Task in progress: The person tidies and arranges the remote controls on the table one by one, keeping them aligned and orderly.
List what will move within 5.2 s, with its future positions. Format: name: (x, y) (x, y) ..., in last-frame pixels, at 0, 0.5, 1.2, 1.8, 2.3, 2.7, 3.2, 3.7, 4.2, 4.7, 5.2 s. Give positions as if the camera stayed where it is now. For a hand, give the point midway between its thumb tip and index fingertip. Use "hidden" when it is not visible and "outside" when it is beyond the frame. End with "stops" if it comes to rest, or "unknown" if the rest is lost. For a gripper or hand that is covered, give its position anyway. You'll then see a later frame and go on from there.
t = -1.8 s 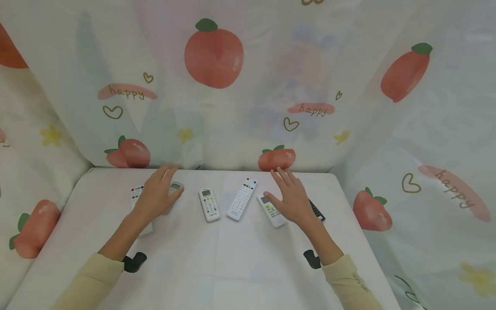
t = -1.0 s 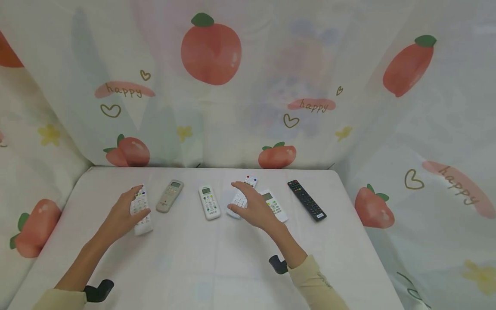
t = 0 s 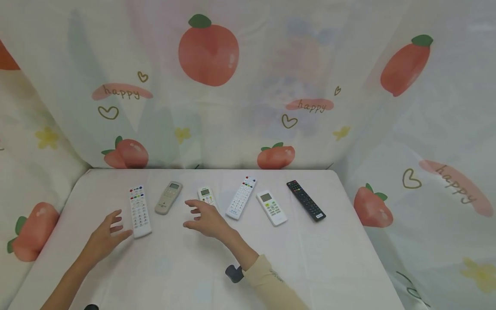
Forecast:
long white remote with colored buttons: (139, 212) (139, 212) (139, 212) (137, 210) (136, 212) (135, 213) (136, 214) (134, 215) (134, 221) (138, 229) (139, 241)
left hand: (137, 220) (138, 221) (138, 221) (140, 221) (141, 222) (142, 223) (142, 224) (141, 227) (140, 233) (141, 242) (141, 253)
right hand: (194, 213) (175, 219) (159, 224) (155, 219) (155, 218) (154, 220) (154, 221) (152, 225) (151, 232) (152, 242) (152, 254)

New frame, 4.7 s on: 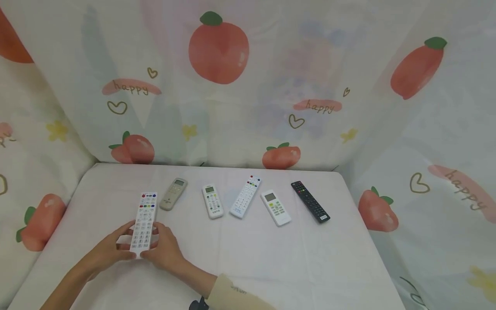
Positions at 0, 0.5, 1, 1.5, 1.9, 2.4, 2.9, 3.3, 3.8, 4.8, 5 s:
long white remote with colored buttons: (143, 224) (144, 236) (143, 246) (140, 251) (138, 252) stops
left hand: (145, 237) (146, 248) (144, 258) (141, 263) (137, 265) (135, 265) (136, 251) (138, 233) (155, 220) (170, 203) (171, 203)
right hand: (157, 237) (157, 249) (154, 259) (151, 263) (147, 266) (145, 265) (146, 265) (154, 258) (169, 234) (189, 194) (192, 189)

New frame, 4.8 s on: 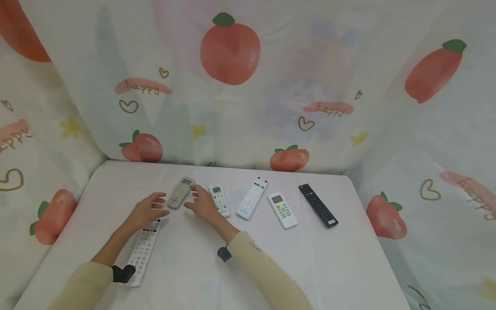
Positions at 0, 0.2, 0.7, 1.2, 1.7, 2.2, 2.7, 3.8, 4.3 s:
gray-beige remote with display: (180, 193) (180, 193) (180, 193) (179, 193) (178, 194) (177, 195) (176, 194) (176, 206) (176, 217)
left hand: (177, 202) (178, 202) (179, 202) (180, 203) (181, 202) (179, 202) (177, 202) (177, 216) (179, 229)
right hand: (197, 194) (200, 189) (202, 186) (199, 187) (198, 188) (196, 188) (194, 187) (194, 198) (195, 208)

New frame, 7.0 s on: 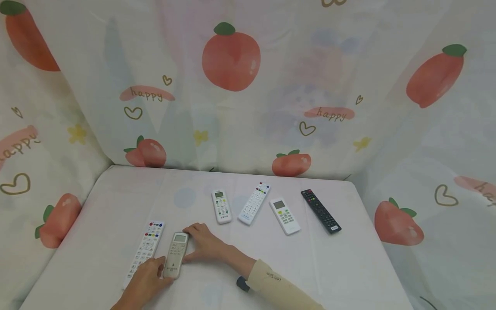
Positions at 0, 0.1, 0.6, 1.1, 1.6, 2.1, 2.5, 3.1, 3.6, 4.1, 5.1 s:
small rounded white remote with display: (222, 207) (222, 207) (222, 207) (222, 207) (222, 207) (222, 207) (222, 207) (221, 207) (220, 211) (219, 213) (219, 221)
left hand: (180, 269) (180, 265) (197, 237) (205, 216) (213, 208) (218, 201) (221, 199) (223, 199) (224, 202) (223, 203) (225, 210)
right hand: (192, 244) (192, 244) (198, 242) (210, 234) (223, 227) (231, 222) (234, 219) (235, 220) (234, 221) (231, 225) (232, 232)

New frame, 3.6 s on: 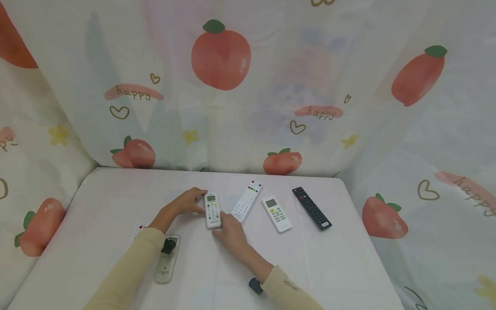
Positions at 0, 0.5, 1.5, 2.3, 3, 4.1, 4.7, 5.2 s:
small rounded white remote with display: (212, 211) (212, 213) (212, 221) (211, 233) (209, 245) (207, 254) stops
left hand: (216, 202) (215, 203) (217, 210) (218, 221) (216, 231) (214, 241) stops
right hand: (226, 221) (224, 225) (225, 232) (224, 244) (223, 256) (220, 267) stops

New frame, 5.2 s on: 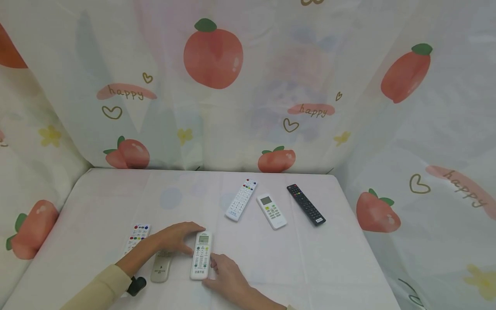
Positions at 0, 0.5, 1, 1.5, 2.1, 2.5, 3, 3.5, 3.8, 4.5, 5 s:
left hand: (209, 241) (204, 235) (211, 224) (220, 221) (229, 218) (233, 216) (236, 215) (238, 215) stops
right hand: (216, 269) (219, 266) (225, 262) (232, 248) (252, 218) (261, 202) (264, 190) (264, 187) (262, 187) stops

